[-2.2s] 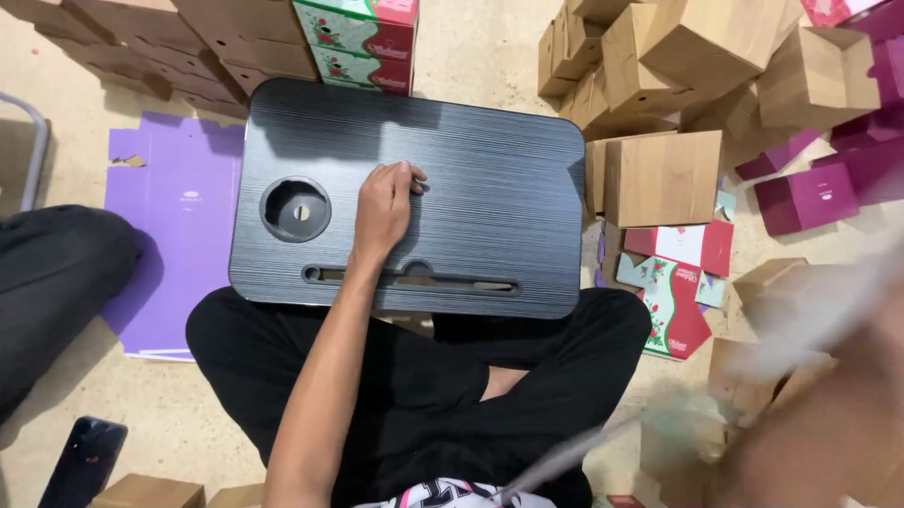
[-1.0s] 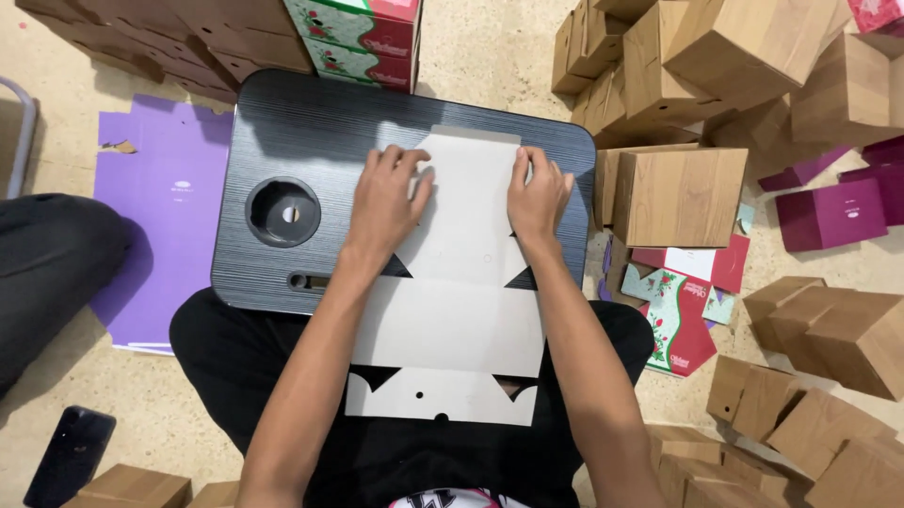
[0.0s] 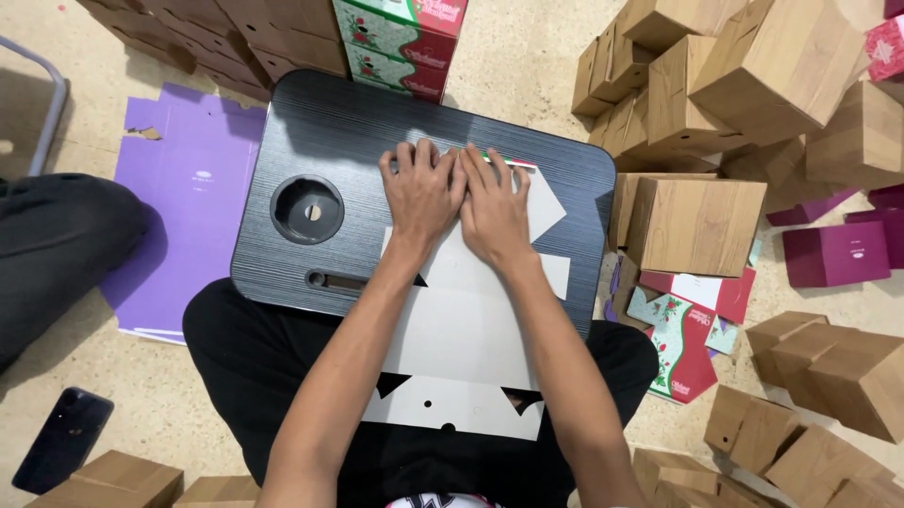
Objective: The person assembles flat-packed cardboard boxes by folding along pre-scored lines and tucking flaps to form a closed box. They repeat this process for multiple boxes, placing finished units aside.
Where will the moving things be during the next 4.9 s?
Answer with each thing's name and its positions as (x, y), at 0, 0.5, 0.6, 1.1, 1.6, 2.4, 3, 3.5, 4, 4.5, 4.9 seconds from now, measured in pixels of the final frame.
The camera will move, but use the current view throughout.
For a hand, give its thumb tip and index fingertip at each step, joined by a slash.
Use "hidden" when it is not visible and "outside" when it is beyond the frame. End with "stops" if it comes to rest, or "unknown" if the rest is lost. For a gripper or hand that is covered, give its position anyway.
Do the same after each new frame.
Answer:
left hand: (461, 161)/(454, 160) (461, 159)/(450, 160) (462, 160)/(450, 159) (495, 209)/(501, 177) (514, 207)/(513, 161) (521, 175)/(509, 148) (511, 185)/(519, 165) (495, 194)/(522, 167) (440, 184)/(425, 151) (432, 192)/(452, 182) (438, 205)/(453, 181)
right hand: (470, 197)/(459, 155) (494, 199)/(494, 162) (513, 198)/(511, 166) (526, 206)/(528, 172) (559, 211)/(562, 180) (537, 213)/(550, 185) (478, 259)/(506, 222) (499, 211)/(526, 171) (486, 205)/(521, 167) (483, 206)/(514, 167) (493, 215)/(515, 171)

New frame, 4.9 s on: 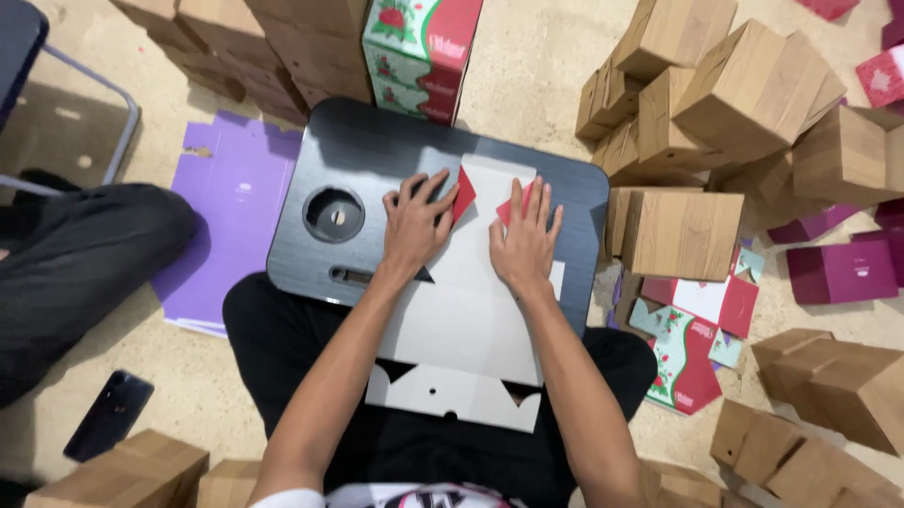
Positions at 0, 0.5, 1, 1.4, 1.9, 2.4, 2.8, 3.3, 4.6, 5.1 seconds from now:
left hand: (446, 213)/(460, 192) (456, 216)/(467, 195) (463, 244)/(469, 220) (459, 249)/(465, 221) (468, 194)/(467, 166) (459, 262)/(457, 233) (485, 288)/(487, 249) (493, 269)/(483, 226) (492, 269)/(496, 252) (481, 288)/(497, 259)
right hand: (495, 222)/(515, 185) (500, 225)/(512, 183) (488, 216)/(509, 184) (470, 227)/(475, 195) (476, 226)/(484, 186) (483, 219)/(481, 189) (531, 218)/(557, 179) (539, 222)/(551, 186) (480, 308)/(492, 278) (480, 300)/(504, 268)

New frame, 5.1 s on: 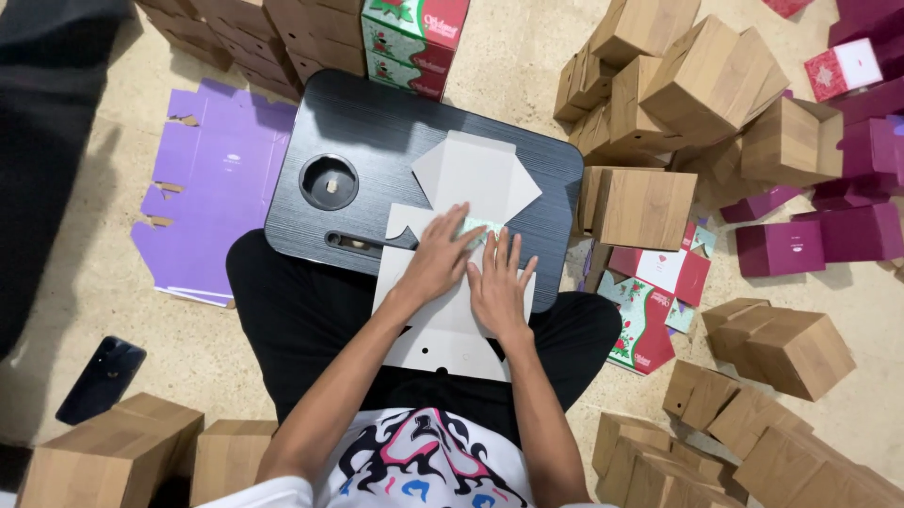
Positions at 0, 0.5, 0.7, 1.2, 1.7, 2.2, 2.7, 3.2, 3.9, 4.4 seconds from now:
white die-cut box blank with red and green floral print: (462, 247) (461, 243) (459, 244) (454, 243) (463, 244) (462, 244) (463, 242) (465, 242) (464, 245) (478, 232)
left hand: (470, 251)/(484, 225) (409, 245)/(387, 208) (409, 230)/(397, 203) (430, 235)/(441, 231) (436, 234)/(434, 235) (453, 284)/(453, 256) (447, 268)/(444, 236) (443, 270)/(437, 233) (374, 300)/(357, 284) (398, 274)/(391, 258)
right hand: (469, 261)/(490, 233) (462, 264)/(491, 231) (463, 264)/(490, 232) (468, 264)/(489, 230) (468, 264)/(489, 230) (468, 265)/(489, 231) (480, 269)/(469, 251) (496, 269)/(521, 241) (494, 339)/(524, 310) (523, 313)/(543, 300)

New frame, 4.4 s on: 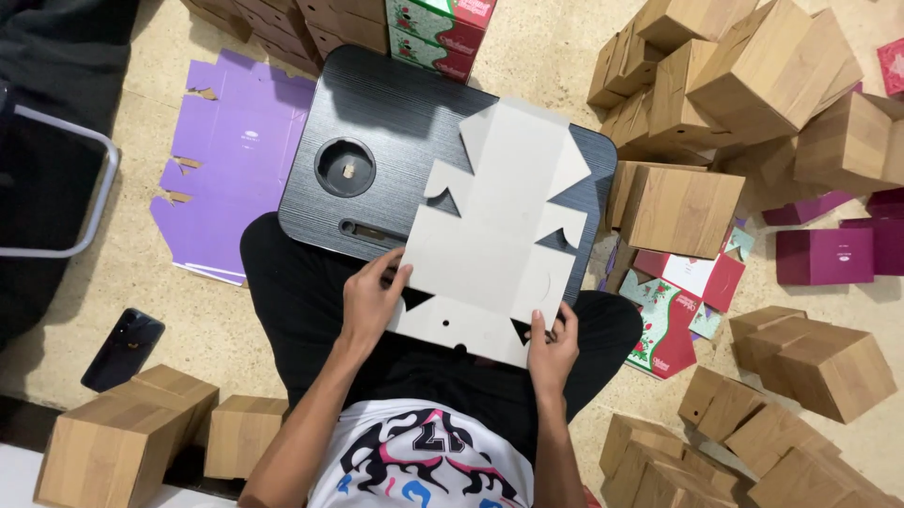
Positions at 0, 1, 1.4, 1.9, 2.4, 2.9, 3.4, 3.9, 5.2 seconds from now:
white die-cut box blank with red and green floral print: (497, 229) (509, 196) stops
left hand: (411, 269)/(405, 251) (446, 239)/(417, 209) (447, 241)/(418, 210) (447, 243)/(418, 211) (420, 193)/(437, 206) (479, 211)/(481, 202) (473, 245)/(475, 223) (471, 280)/(464, 260) (442, 318)/(455, 278)
right hand: (539, 315)/(561, 302) (548, 276)/(572, 261) (478, 272)/(506, 236) (502, 236)/(516, 203) (504, 243)/(519, 210) (490, 247)/(519, 209) (487, 249)/(519, 209) (493, 246)/(520, 209) (512, 327)/(514, 288)

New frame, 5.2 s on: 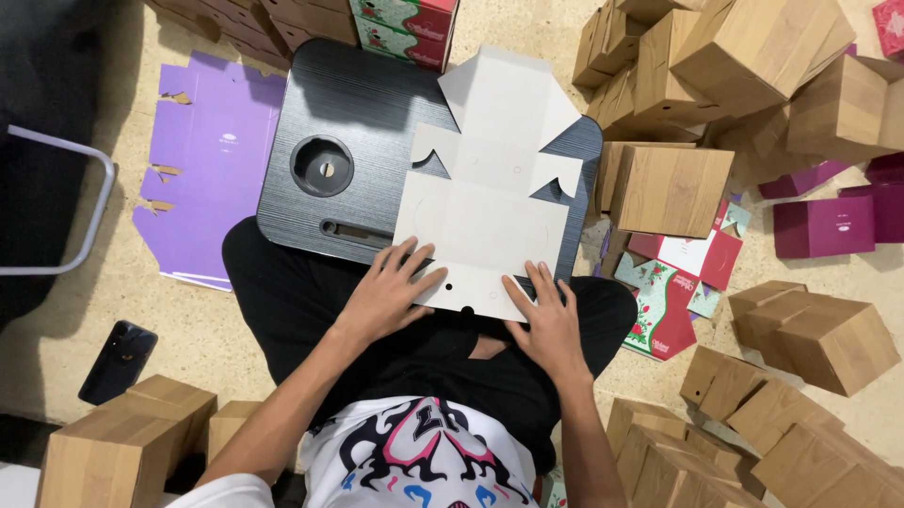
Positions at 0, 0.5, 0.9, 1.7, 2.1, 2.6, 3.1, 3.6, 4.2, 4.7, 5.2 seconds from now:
white die-cut box blank with red and green floral print: (490, 179) (491, 175) (493, 174) (493, 175) (491, 179) (473, 198) (454, 213) (450, 201) (485, 216) stops
left hand: (430, 312)/(441, 271) (450, 250)/(452, 221) (456, 246)/(472, 220) (432, 243)/(432, 207) (409, 252)/(384, 206) (452, 315)/(465, 282) (394, 300)/(402, 291) (361, 253)/(370, 247) (386, 249)/(393, 234) (381, 237)/(362, 190) (375, 230)/(347, 176)
right hand: (502, 317)/(502, 277) (529, 261)/(540, 228) (518, 256)/(517, 231) (511, 273)/(528, 233) (549, 278)/(563, 253) (485, 315)/(480, 314) (501, 295)/(521, 242) (476, 299)/(500, 264) (526, 292)/(520, 294) (424, 261)/(418, 239) (393, 274)/(385, 240)

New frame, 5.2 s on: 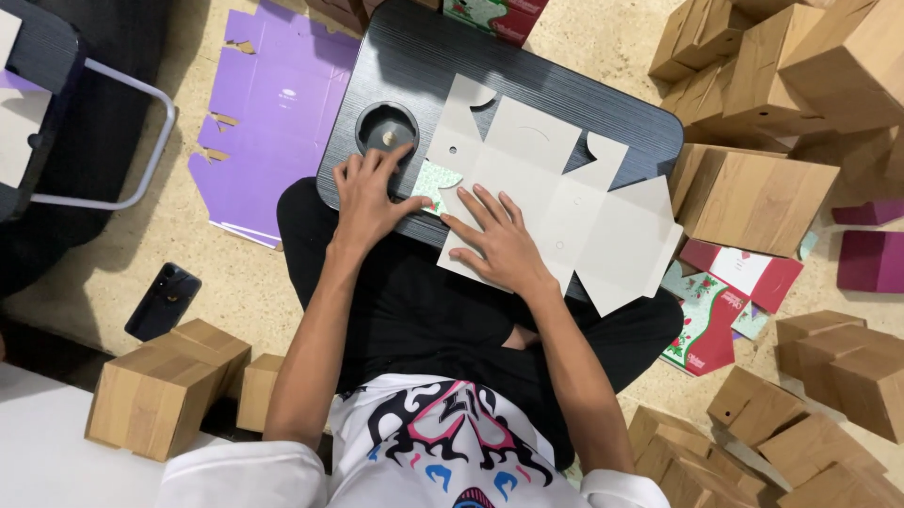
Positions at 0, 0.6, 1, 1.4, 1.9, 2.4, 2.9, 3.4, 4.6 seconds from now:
left hand: (432, 208)/(412, 149) (406, 159)/(418, 129) (450, 122)/(433, 99) (441, 98)/(450, 123) (467, 164)/(469, 147) (478, 166)/(482, 133) (468, 185)/(476, 148) (469, 177)/(472, 140) (473, 250)/(478, 243)
right hand: (446, 255)/(441, 220) (450, 250)/(444, 215) (447, 263)/(439, 230) (452, 253)/(438, 226) (447, 253)/(439, 231) (449, 248)/(444, 231) (475, 242)/(458, 243) (515, 227)/(495, 222) (565, 288)/(552, 280)

